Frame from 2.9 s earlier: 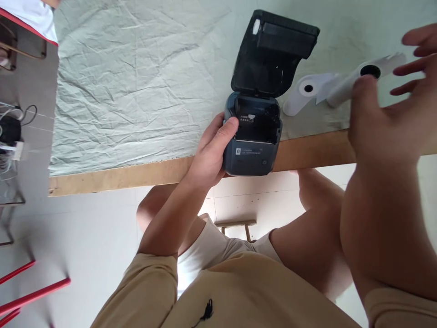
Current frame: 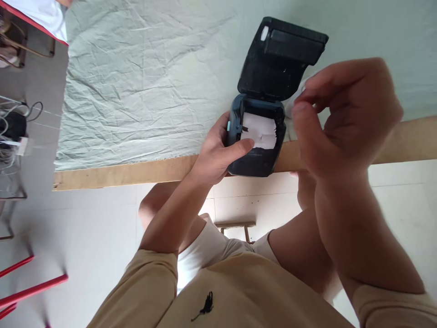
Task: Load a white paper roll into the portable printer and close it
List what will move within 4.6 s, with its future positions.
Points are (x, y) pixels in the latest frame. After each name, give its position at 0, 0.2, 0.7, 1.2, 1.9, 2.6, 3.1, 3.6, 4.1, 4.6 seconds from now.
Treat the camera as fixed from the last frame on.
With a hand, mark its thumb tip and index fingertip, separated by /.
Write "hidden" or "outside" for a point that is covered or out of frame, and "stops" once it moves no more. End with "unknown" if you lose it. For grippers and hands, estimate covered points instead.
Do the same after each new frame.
white paper roll with narrow core: (294, 102) (294, 102) (294, 102) (294, 102) (294, 102) (294, 102) (294, 102) (294, 102) (294, 102) (304, 99)
white paper roll with wide black core: (259, 129) (260, 131) (259, 150) (253, 156) (256, 152) (268, 129) (408, 72) (391, 84) (354, 94) (365, 77)
left hand: (262, 130)/(248, 122) (264, 137)/(248, 112) (258, 144)/(243, 103) (247, 117)/(250, 121) (221, 101)/(244, 117) (240, 105)/(254, 118) (235, 106)/(253, 116) (234, 105)/(251, 117) (234, 104)/(251, 117) (237, 107)/(252, 117)
right hand: (266, 112)/(277, 68) (292, 104)/(312, 39) (273, 137)/(275, 125) (263, 144)/(269, 103) unknown

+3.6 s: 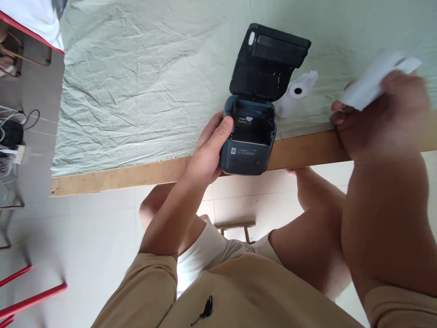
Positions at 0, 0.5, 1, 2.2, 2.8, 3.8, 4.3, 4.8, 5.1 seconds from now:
white paper roll with narrow core: (291, 98) (291, 98) (289, 99) (294, 109) (327, 90) (251, 135) (249, 154) (247, 148) (249, 150)
white paper roll with wide black core: (372, 82) (339, 92) (343, 76) stops
left hand: (224, 106)/(242, 117) (223, 105)/(242, 117) (227, 108)/(243, 117) (225, 108)/(243, 116) (229, 112)/(241, 114) (246, 146)/(234, 102) (239, 122)/(240, 118) (209, 101)/(234, 124) (211, 105)/(236, 122)
right hand: (357, 85)/(349, 75) (316, 108)/(348, 70) (279, 116)/(290, 75) (281, 126)/(291, 86) (292, 113)/(324, 71) (292, 116)/(327, 36) (258, 137)/(262, 96) (256, 140)/(265, 97) (257, 149)/(269, 102)

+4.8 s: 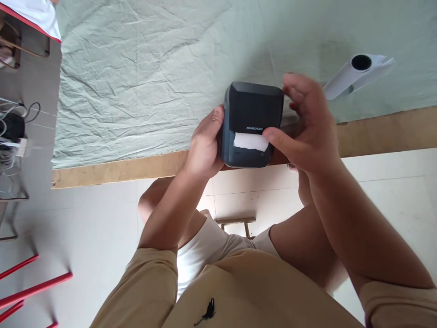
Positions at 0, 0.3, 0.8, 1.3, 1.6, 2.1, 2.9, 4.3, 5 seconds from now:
white paper roll with narrow core: (251, 141) (252, 144) (258, 126) (256, 124) (259, 127) (311, 93) (297, 93) stops
white paper roll with wide black core: (348, 76) (348, 76) (348, 76) (348, 76) (348, 76) (348, 76) (345, 83) (265, 105) (255, 141)
left hand: (212, 89)/(238, 116) (213, 94)/(240, 114) (214, 93)/(243, 111) (215, 87)/(238, 124) (214, 87)/(237, 125) (217, 96)/(234, 120) (222, 94)/(237, 121) (246, 106)/(248, 113) (253, 133)/(246, 109)
right hand: (260, 133)/(271, 86) (261, 142)/(275, 92) (268, 111)/(285, 82) (263, 115)/(257, 104) (262, 127)/(251, 107) (283, 103)/(294, 98) (317, 104)/(332, 68) (269, 111)/(262, 109) (251, 105)/(268, 84)

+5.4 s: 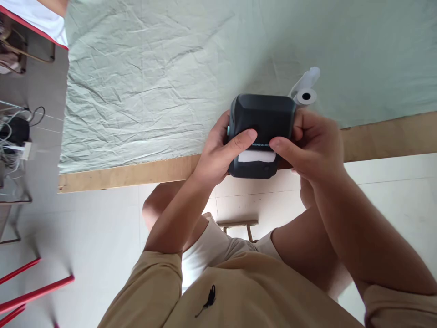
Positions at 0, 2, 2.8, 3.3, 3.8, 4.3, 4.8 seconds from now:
white paper roll with narrow core: (302, 99) (302, 99) (301, 107) (304, 105) (299, 112) (302, 112) (303, 112)
white paper roll with wide black core: (257, 157) hidden (362, 83) stops
left hand: (261, 114)/(253, 117) (234, 97)/(246, 123) (224, 100)/(252, 122) (222, 102)/(252, 120) (228, 101)/(253, 121) (229, 104)/(253, 121) (223, 104)/(250, 126)

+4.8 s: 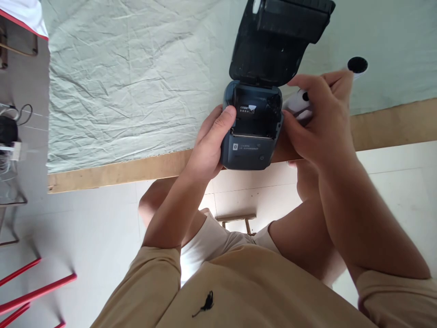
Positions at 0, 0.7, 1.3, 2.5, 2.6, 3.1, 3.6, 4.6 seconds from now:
white paper roll with narrow core: (297, 102) (256, 111) (253, 126) (248, 146) (250, 146) (259, 116) (333, 75) (291, 95)
left hand: (212, 94)/(243, 118) (240, 102)/(244, 115) (256, 129)/(239, 92) (211, 98)/(225, 126) (213, 96)/(224, 127) (236, 98)/(245, 120) (230, 95)/(241, 117) (221, 90)/(241, 118)
right hand: (278, 119)/(281, 86) (270, 114)/(259, 122) (307, 101)/(326, 27) (257, 142)/(263, 89) (258, 142)/(263, 89) (284, 93)/(280, 99) (307, 93)/(302, 67) (315, 88)/(352, 34)

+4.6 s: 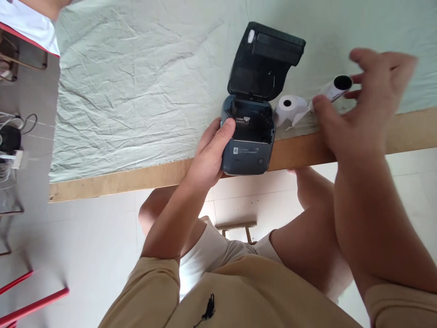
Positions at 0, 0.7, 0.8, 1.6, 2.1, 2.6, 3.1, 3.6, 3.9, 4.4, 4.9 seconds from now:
dark portable printer: (248, 128) (249, 129) (249, 133) (247, 131) (250, 135) (247, 135) (248, 131) (251, 140) (247, 134) (248, 137) (249, 137)
white paper roll with wide black core: (332, 92) (293, 97) (259, 119) (249, 135) (247, 156) (247, 155) (249, 131) (257, 138) (388, 75) (341, 82) (341, 82)
left hand: (220, 106)/(239, 130) (222, 107)/(239, 130) (222, 107)/(238, 128) (246, 140)/(239, 105) (240, 124)/(240, 123) (201, 105)/(231, 129) (209, 102)/(242, 120) (232, 114)/(245, 126) (225, 112)/(241, 116) (222, 113)/(234, 122) (224, 112)/(235, 122)
right hand: (308, 101)/(338, 56) (271, 121)/(285, 84) (257, 125)/(254, 121) (298, 112)/(305, 70) (250, 138)/(291, 150) (257, 146)/(288, 147) (291, 108)/(313, 119) (262, 149)/(248, 129) (288, 105)/(290, 78) (321, 99)/(339, 66) (280, 129)/(285, 103)

